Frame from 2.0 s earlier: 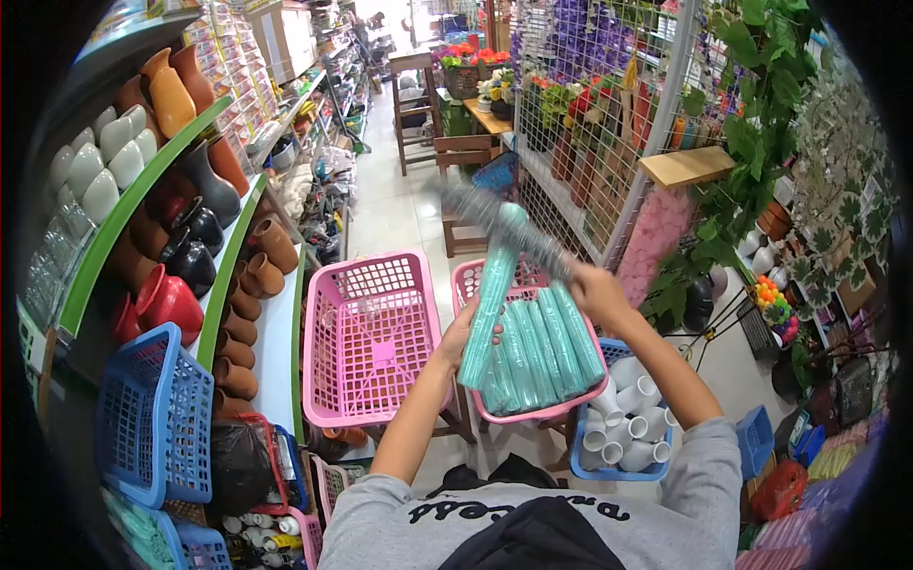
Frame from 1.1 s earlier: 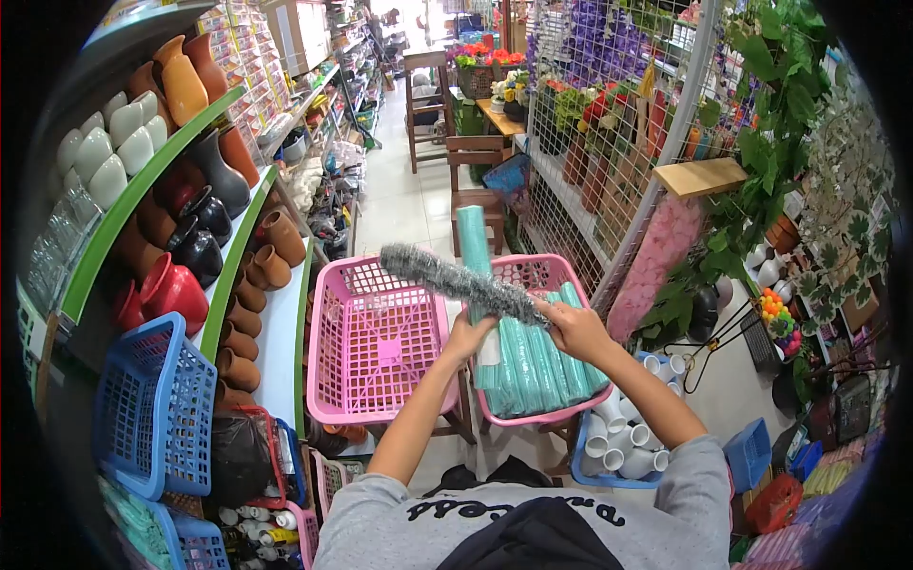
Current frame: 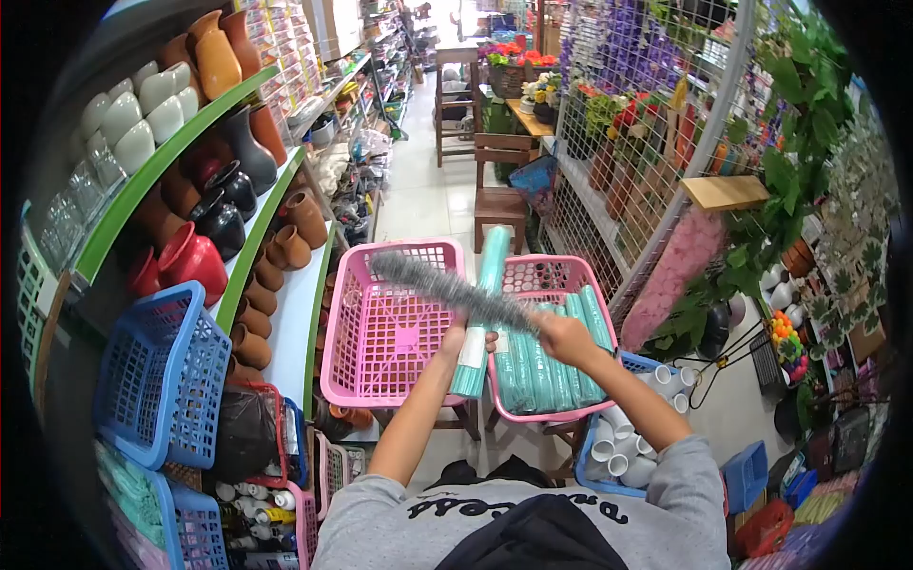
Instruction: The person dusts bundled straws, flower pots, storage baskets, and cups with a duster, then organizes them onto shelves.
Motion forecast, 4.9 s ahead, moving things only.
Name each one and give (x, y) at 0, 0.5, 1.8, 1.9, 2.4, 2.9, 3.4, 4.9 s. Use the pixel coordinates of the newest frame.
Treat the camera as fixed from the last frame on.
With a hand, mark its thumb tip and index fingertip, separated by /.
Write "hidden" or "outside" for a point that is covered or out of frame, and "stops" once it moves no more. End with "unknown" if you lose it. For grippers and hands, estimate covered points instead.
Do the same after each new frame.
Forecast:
gray fluffy duster: (456, 291) (480, 254) (625, 297) (630, 306) (640, 325) (613, 296) (536, 257) (466, 301)
teal straw bundle: (481, 311) (411, 320) (447, 328) stops
teal straw bundle: (599, 328) (599, 328) (599, 328) (599, 328) (601, 338) (568, 316) (536, 319) (500, 285)
left hand: (467, 302)/(492, 310) (417, 317)/(414, 312) (605, 350)/(594, 338) (612, 348)/(591, 338) (608, 354)/(581, 329) (555, 327)/(574, 329) (519, 325)/(538, 327) (485, 312)/(507, 309)
right hand: (545, 329)/(531, 307) (519, 316)/(518, 298) (631, 353)/(640, 337) (635, 361)/(646, 345) (645, 383)/(652, 369) (631, 370)/(631, 354) (597, 308)/(587, 288) (569, 340)/(552, 323)

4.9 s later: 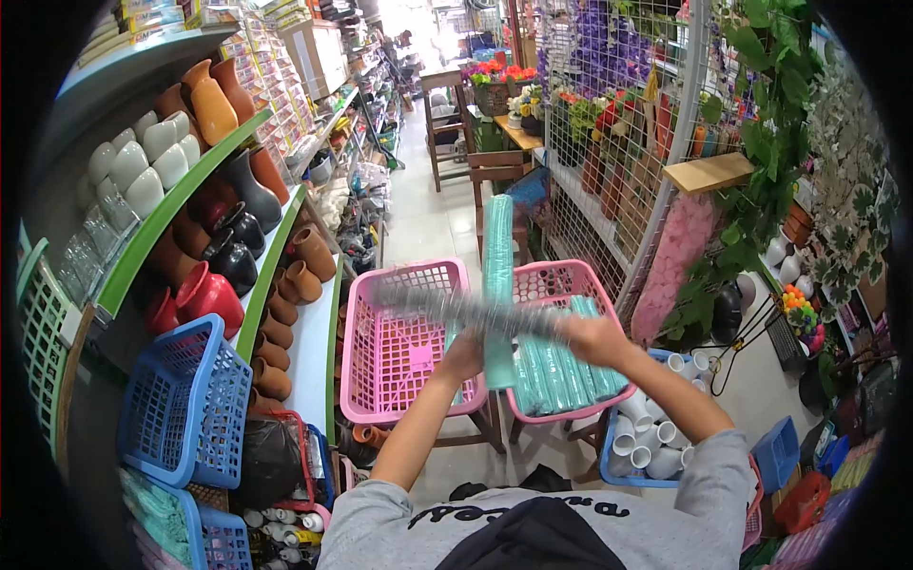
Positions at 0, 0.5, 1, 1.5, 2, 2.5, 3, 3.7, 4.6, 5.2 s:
gray fluffy duster: (468, 309) (461, 349) (460, 352) (475, 276) (524, 203) (473, 271) (499, 225) (475, 283) (459, 272) (506, 291)
teal straw bundle: (498, 291) (503, 302) (492, 301) (503, 315) (490, 323) (484, 324) (469, 315) (429, 312) (409, 338) (442, 353)
left hand: (487, 317)/(508, 313) (484, 316)/(502, 310) (476, 308)/(504, 312) (495, 323)/(508, 324) (477, 324)/(500, 327) (474, 331)/(506, 328) (462, 314)/(492, 308) (419, 301)/(437, 301) (412, 343)/(413, 339) (446, 361)/(434, 354)
right hand: (569, 334)/(551, 320) (565, 350)/(542, 336) (561, 360)/(538, 342) (569, 311)/(554, 287) (578, 277)/(573, 254) (558, 311)/(548, 289) (561, 297)/(557, 273) (550, 342)/(540, 321) (488, 332)/(491, 322) (521, 344)/(530, 329)

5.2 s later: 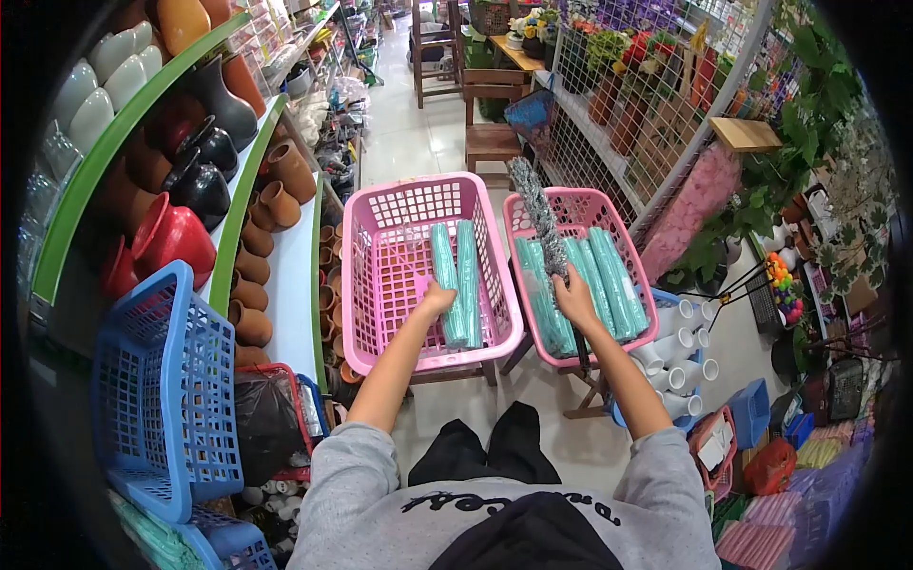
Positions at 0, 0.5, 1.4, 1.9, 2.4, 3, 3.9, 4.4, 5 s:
gray fluffy duster: (541, 217) (519, 235) (529, 257) stops
teal straw bundle: (468, 282) (468, 282) (458, 278) (446, 268) (463, 329) (492, 492) outside hidden (164, 566)
teal straw bundle: (448, 282) (447, 287) (402, 287) (401, 283) (425, 349) (467, 524) outside hidden hidden
left hand: (454, 291)/(437, 282) (458, 302)/(450, 292) (409, 297)/(408, 289) (400, 295)/(408, 289) (433, 380)/(430, 357) (492, 545)/(473, 522) outside unknown
right hand: (556, 277)/(563, 261) (540, 295)/(549, 265) (450, 301)/(472, 258) (446, 293)/(444, 282) (477, 358)/(467, 334) (529, 513)/(494, 493) outside unknown

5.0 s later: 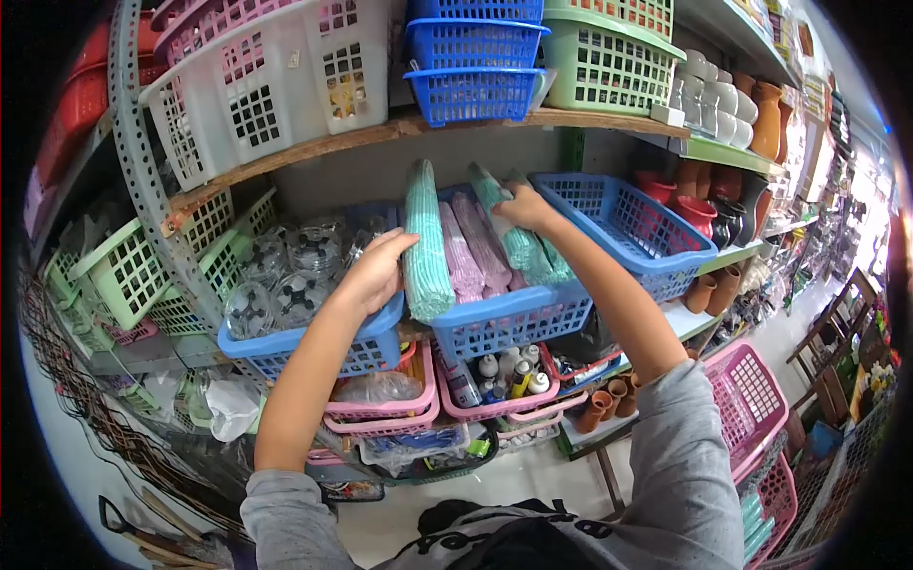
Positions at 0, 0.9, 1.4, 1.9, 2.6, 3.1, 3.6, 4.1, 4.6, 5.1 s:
teal straw bundle: (425, 239) (477, 236) (476, 237) (474, 234) (474, 234) (474, 234) (474, 234) (474, 234) hidden hidden
left hand: (416, 236)/(430, 235) (482, 232)/(463, 231) (484, 232)/(457, 227) (529, 244)/(510, 224) (497, 473)/(499, 463) (440, 494)/(434, 494) (512, 503)/(509, 500) (631, 553)/(634, 551) (735, 547)/(742, 543) (750, 535)/(750, 534)
right hand: (493, 207)/(505, 187) (500, 225)/(495, 214) (496, 229)/(501, 214) (543, 243)/(539, 214) (580, 522)/(586, 512) outside outside outside (731, 559)/(743, 557) (734, 556)/(752, 555)

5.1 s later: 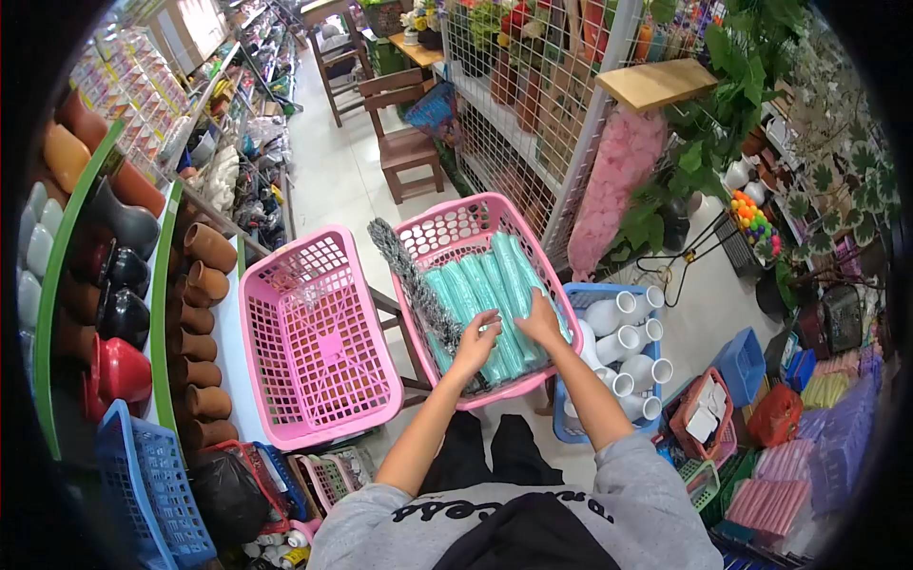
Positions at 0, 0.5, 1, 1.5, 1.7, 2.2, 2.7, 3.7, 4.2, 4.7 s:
gray fluffy duster: (417, 288) (417, 288) (411, 261) (373, 307) (443, 187) (380, 277) (479, 110) (382, 374) (405, 370) (375, 324)
teal straw bundle: (528, 286) (423, 308) (360, 329) (389, 247) (436, 250) (415, 252) (437, 269) (389, 284) (407, 283) (403, 290)
left hand: (498, 324)/(496, 312) (441, 328)/(437, 317) (355, 359)/(379, 348) (367, 270)/(404, 271) (409, 277)/(439, 269) (412, 286)/(437, 285) (418, 291)/(449, 297) (385, 302)/(415, 299) (398, 301)/(423, 292) (387, 302)/(416, 299)
right hand: (522, 317)/(533, 285) (450, 334)/(442, 320) (439, 315)/(442, 298) (490, 346)/(464, 311) (529, 245)/(524, 215) (509, 337)/(497, 301) (535, 196)/(533, 177) (511, 333)/(481, 318) (512, 320)/(483, 314) (496, 298)/(473, 282)

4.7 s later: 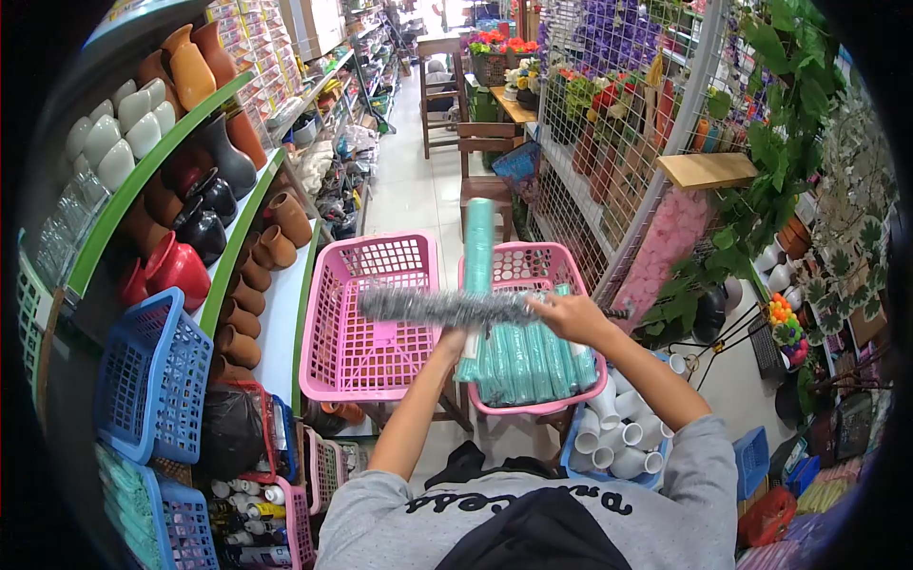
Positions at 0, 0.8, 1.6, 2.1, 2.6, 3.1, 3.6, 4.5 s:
gray fluffy duster: (448, 306) (488, 202) (425, 244) (461, 261) (478, 269) (573, 278) (616, 314) (594, 295)
teal straw bundle: (475, 289) (458, 312) (402, 311) (407, 321) (416, 321) stops
teal straw bundle: (578, 346) (578, 346) (578, 346) (578, 346) (578, 346) (578, 346) (577, 334) (548, 316)
left hand: (462, 293)/(483, 300) (437, 306)/(457, 310) (391, 291)/(413, 299) (413, 323)/(400, 311) (425, 320)/(411, 303) (558, 338)/(558, 331) (589, 350)/(567, 345) (542, 332)/(548, 335)
right hand: (550, 309)/(536, 292) (538, 280)/(537, 253) (489, 293)/(478, 275) (496, 311)/(500, 295) (504, 322)/(510, 308) (577, 335)/(585, 327) (619, 370)/(623, 365) (604, 363)/(601, 353)

